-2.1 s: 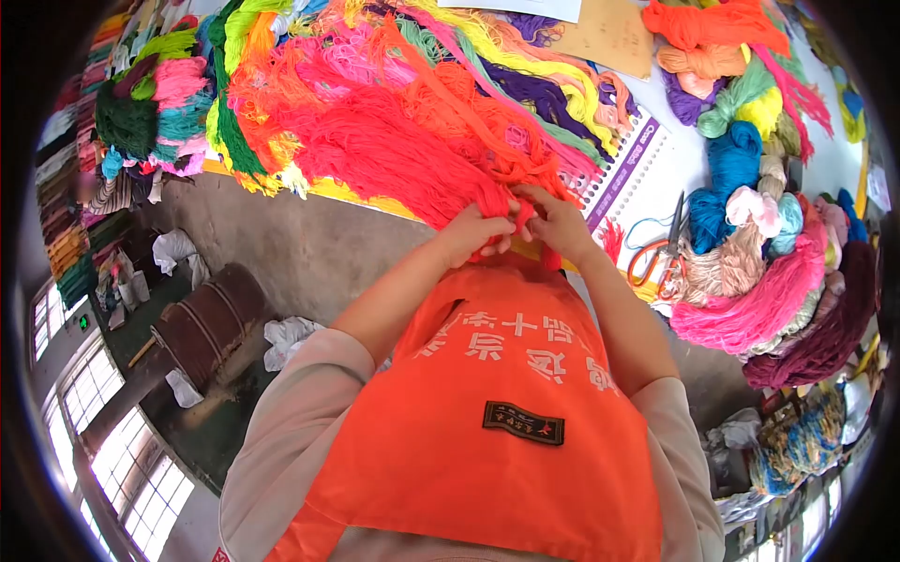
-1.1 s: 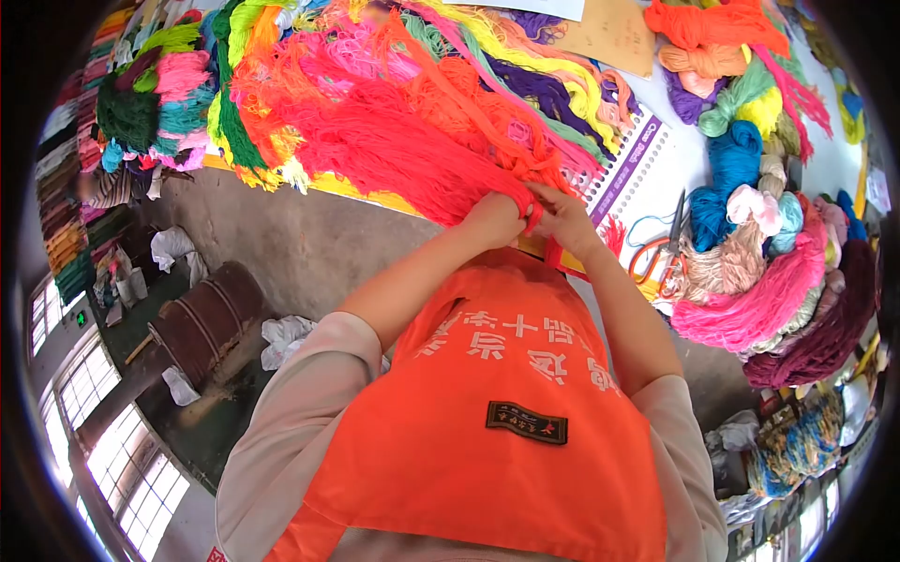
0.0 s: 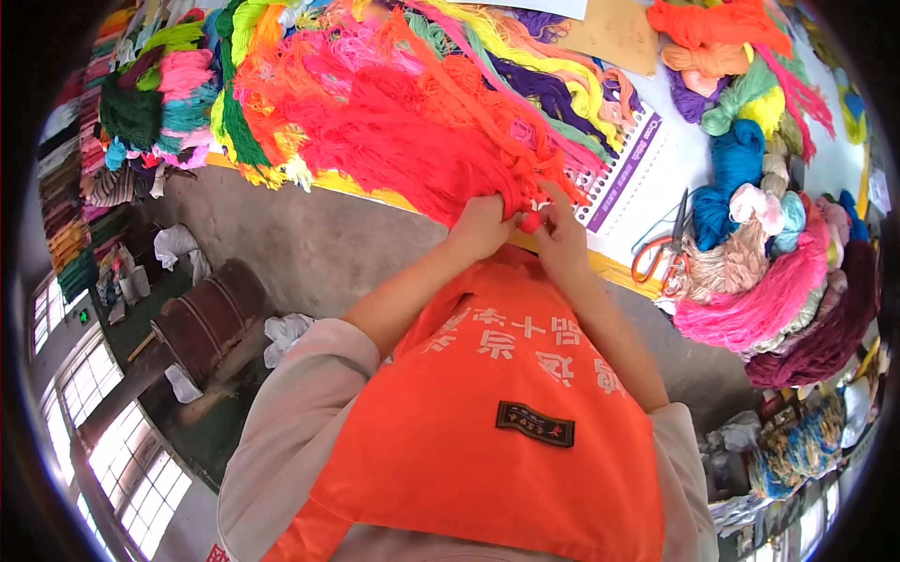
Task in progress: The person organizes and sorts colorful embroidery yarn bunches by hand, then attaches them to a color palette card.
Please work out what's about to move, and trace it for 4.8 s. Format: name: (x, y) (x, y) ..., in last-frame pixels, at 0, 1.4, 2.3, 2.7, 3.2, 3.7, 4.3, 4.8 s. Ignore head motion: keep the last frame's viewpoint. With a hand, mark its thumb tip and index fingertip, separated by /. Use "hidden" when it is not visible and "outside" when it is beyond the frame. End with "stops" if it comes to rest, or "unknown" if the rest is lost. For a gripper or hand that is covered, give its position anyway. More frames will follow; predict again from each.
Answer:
large coral-red yarn bunch: (408, 155) (412, 151) (411, 150) (413, 147) (409, 155) (416, 162) (309, 217) (334, 169)
white and purple perforated palette card: (619, 174) (624, 173) (622, 175) (623, 178) (623, 179) (624, 178) (609, 197) (609, 197)
left hand: (519, 217)/(515, 204) (516, 218)/(514, 206) (520, 210)/(506, 204) (513, 212)/(513, 198) (499, 227)/(486, 210) (416, 116)/(454, 163) (250, 247)/(404, 183) (220, 114)/(252, 91)
right hand: (525, 215)/(535, 196) (537, 221)/(542, 211) (537, 212)/(540, 196) (541, 207)/(545, 200) (550, 223)/(548, 231) (545, 245)/(540, 249) (424, 235)/(436, 228) (695, 366)/(689, 352)

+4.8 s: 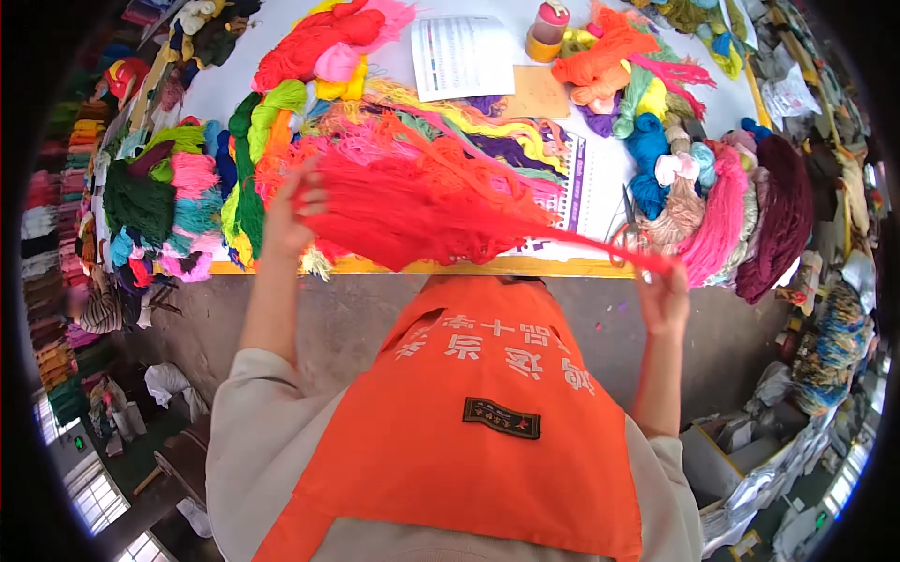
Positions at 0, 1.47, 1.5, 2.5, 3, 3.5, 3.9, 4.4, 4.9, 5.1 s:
large coral-red yarn bunch: (387, 214) (433, 210) (432, 210) (423, 205) (440, 199) (441, 197) (420, 208) (436, 211) (441, 202) (445, 199)
white and purple perforated palette card: (575, 185) (579, 169) (579, 167) (579, 167) (580, 169) (580, 167) (578, 170) (581, 170) (583, 176) (583, 178)
thin coral-red yarn skein: (598, 244) (591, 250) (591, 249) (569, 251) (572, 248) (565, 245) (503, 228) (514, 232) stops
left hand: (294, 169)/(316, 157) (530, 229)/(530, 233) (530, 229)/(529, 231) (498, 234)/(500, 241) (527, 220)/(533, 220) (514, 218)/(521, 219) (380, 201)/(379, 198) (530, 239)/(525, 236) (509, 240)/(502, 236) (505, 236)/(495, 238)
right hand: (680, 266)/(672, 262) (540, 226)/(528, 212) (541, 226)/(526, 212) (537, 228)/(531, 218) (540, 228)/(530, 216) (535, 221)/(527, 215) (539, 229)/(526, 215) (552, 229)/(550, 229) (554, 225)/(553, 237) (553, 229)/(552, 243)

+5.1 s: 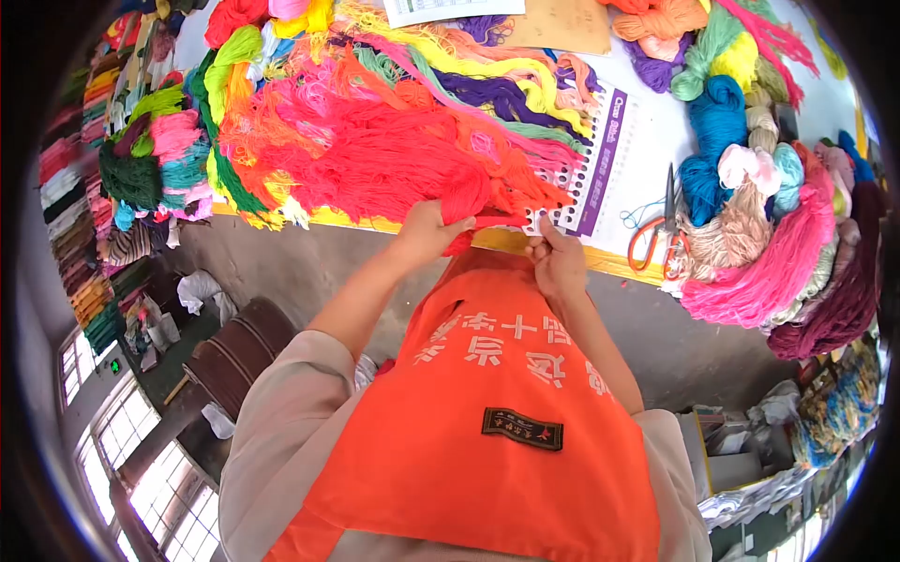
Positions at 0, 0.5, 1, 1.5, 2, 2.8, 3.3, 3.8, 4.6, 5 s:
large coral-red yarn bunch: (401, 169) (409, 175) (411, 170) (408, 172) (397, 175) (410, 163) (340, 216) (294, 243) (326, 198) (400, 184)
thin coral-red yarn skein: hidden hidden hidden hidden hidden hidden hidden hidden (627, 324) (604, 269)
left hand: (475, 223)/(466, 219) (526, 220)/(518, 224) (529, 215)/(517, 220) (522, 213)/(515, 218) (514, 239)/(505, 232) (489, 225)/(474, 207) (317, 168)/(372, 189) (345, 320)/(378, 226) (195, 184)/(204, 167) (536, 215)/(532, 225)
right hand: (549, 217)/(542, 237) (545, 240)/(544, 250) (532, 216)/(533, 205) (534, 209)/(536, 195) (546, 227)/(540, 248) (550, 222)/(544, 239) (518, 243)/(518, 250) (382, 280)/(383, 274) (678, 351)/(679, 354) (575, 213)/(575, 207)

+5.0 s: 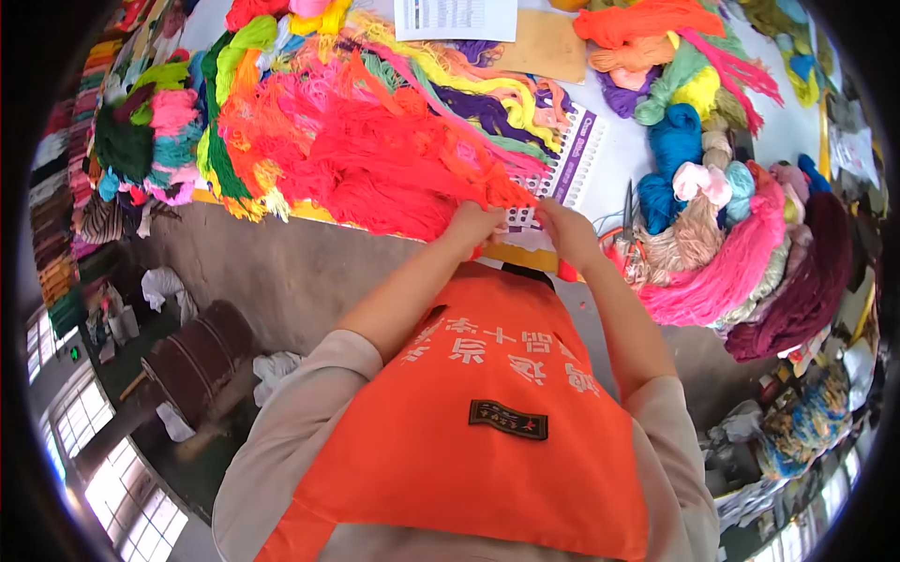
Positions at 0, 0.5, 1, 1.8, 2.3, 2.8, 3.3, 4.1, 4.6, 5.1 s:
large coral-red yarn bunch: (387, 180) (390, 187) (392, 181) (379, 171) (392, 174) (399, 175) (392, 167) (403, 175) (400, 177) (409, 174)
thin coral-red yarn skein: (567, 267) (557, 258) (556, 256) (551, 257) (551, 256) (560, 263) (479, 206) (488, 218) (493, 225) hidden
left hand: (507, 217)/(502, 227) (505, 215)/(506, 224) (507, 213)/(505, 220) (456, 197)/(459, 204) (483, 195)/(502, 198) (503, 216)/(509, 213) (394, 164)/(403, 161) (500, 227)/(501, 224) (472, 225)/(469, 235) (514, 232)/(506, 231)
right hand: (542, 215)/(543, 211) (523, 214)/(523, 207) (518, 214)/(510, 197) (517, 212)/(515, 200) (515, 214)/(513, 199) (516, 212)/(511, 197) (518, 220)/(517, 196) (536, 216)/(530, 226) (544, 217)/(540, 228) (531, 254)/(532, 268)

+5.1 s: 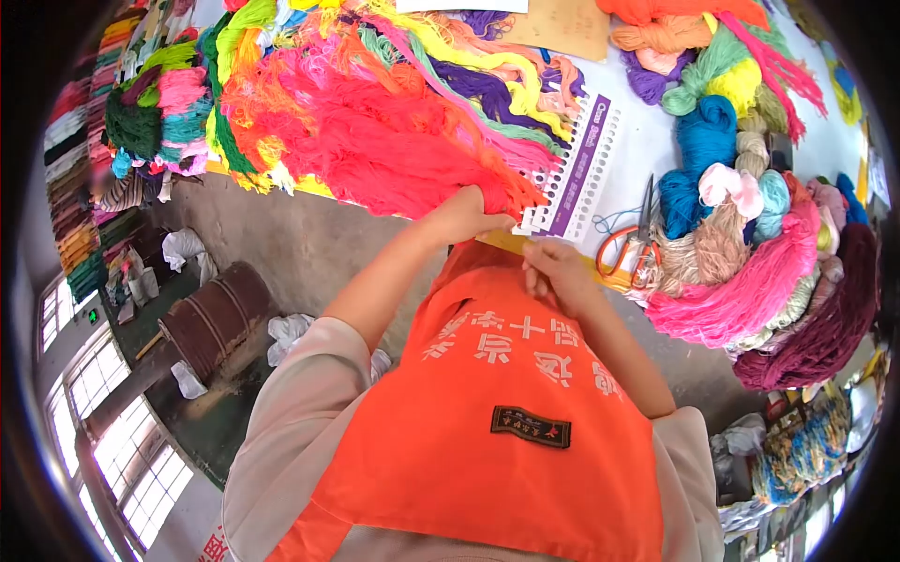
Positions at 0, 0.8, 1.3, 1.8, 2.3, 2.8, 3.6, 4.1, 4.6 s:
large coral-red yarn bunch: (401, 157) (406, 166) (403, 165) (399, 164) (391, 165) (357, 184) (322, 244) (304, 178) (404, 182)
thin coral-red yarn skein: hidden hidden hidden hidden hidden hidden hidden (592, 332) (604, 269)
left hand: (511, 225)/(504, 223) (510, 211)/(507, 200) (510, 208)/(507, 197) (511, 214)/(506, 217) (490, 230)/(468, 219) (371, 167)/(428, 183) (392, 295)/(401, 308) (188, 148)/(200, 139) (529, 218)/(525, 228)
right hand: (526, 252)/(527, 266) (523, 207)/(527, 195) (527, 206)/(529, 194) (533, 206)/(540, 202) (544, 225)/(542, 235) (516, 245)/(511, 248) (396, 325)/(408, 322) (644, 378)/(645, 379) (553, 219)/(553, 215)

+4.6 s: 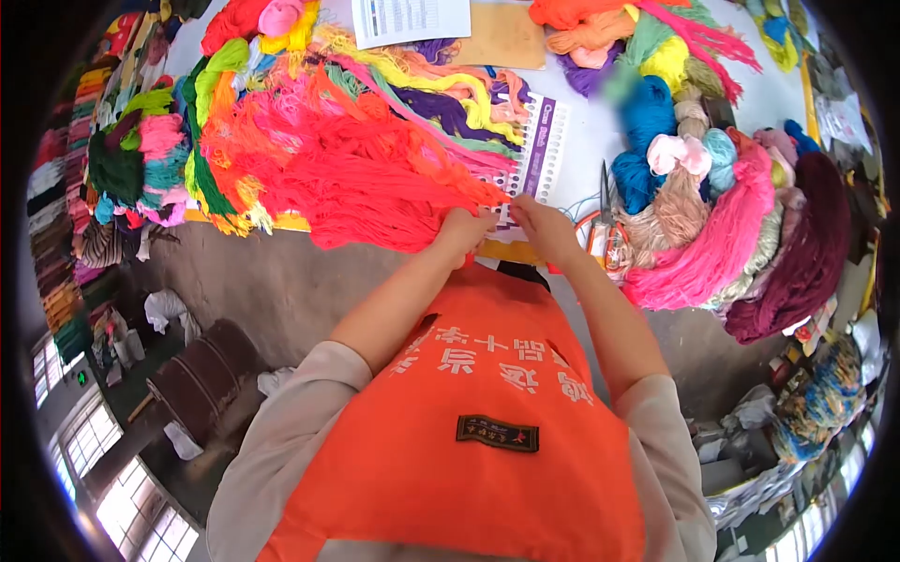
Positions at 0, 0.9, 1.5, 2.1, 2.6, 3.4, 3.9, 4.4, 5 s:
thin coral-red yarn skein: (574, 250) (544, 252) (542, 251) (532, 248) (530, 247) (520, 249) (509, 235) (461, 201) (501, 220)
left hand: (496, 217)/(494, 228) (493, 217)/(493, 222) (498, 211)/(505, 212) (457, 202)/(457, 210) (494, 223)/(501, 219) (496, 232)/(509, 216) (501, 225)/(513, 217) (339, 194)/(347, 196) (492, 213)/(491, 204)
right hand: (518, 213)/(517, 210) (506, 208)/(502, 192) (507, 205)/(499, 194) (506, 208)/(500, 195) (500, 213)/(491, 190) (501, 213)/(496, 189) (506, 212)/(499, 193) (500, 208)/(488, 189) (501, 215)/(500, 185)

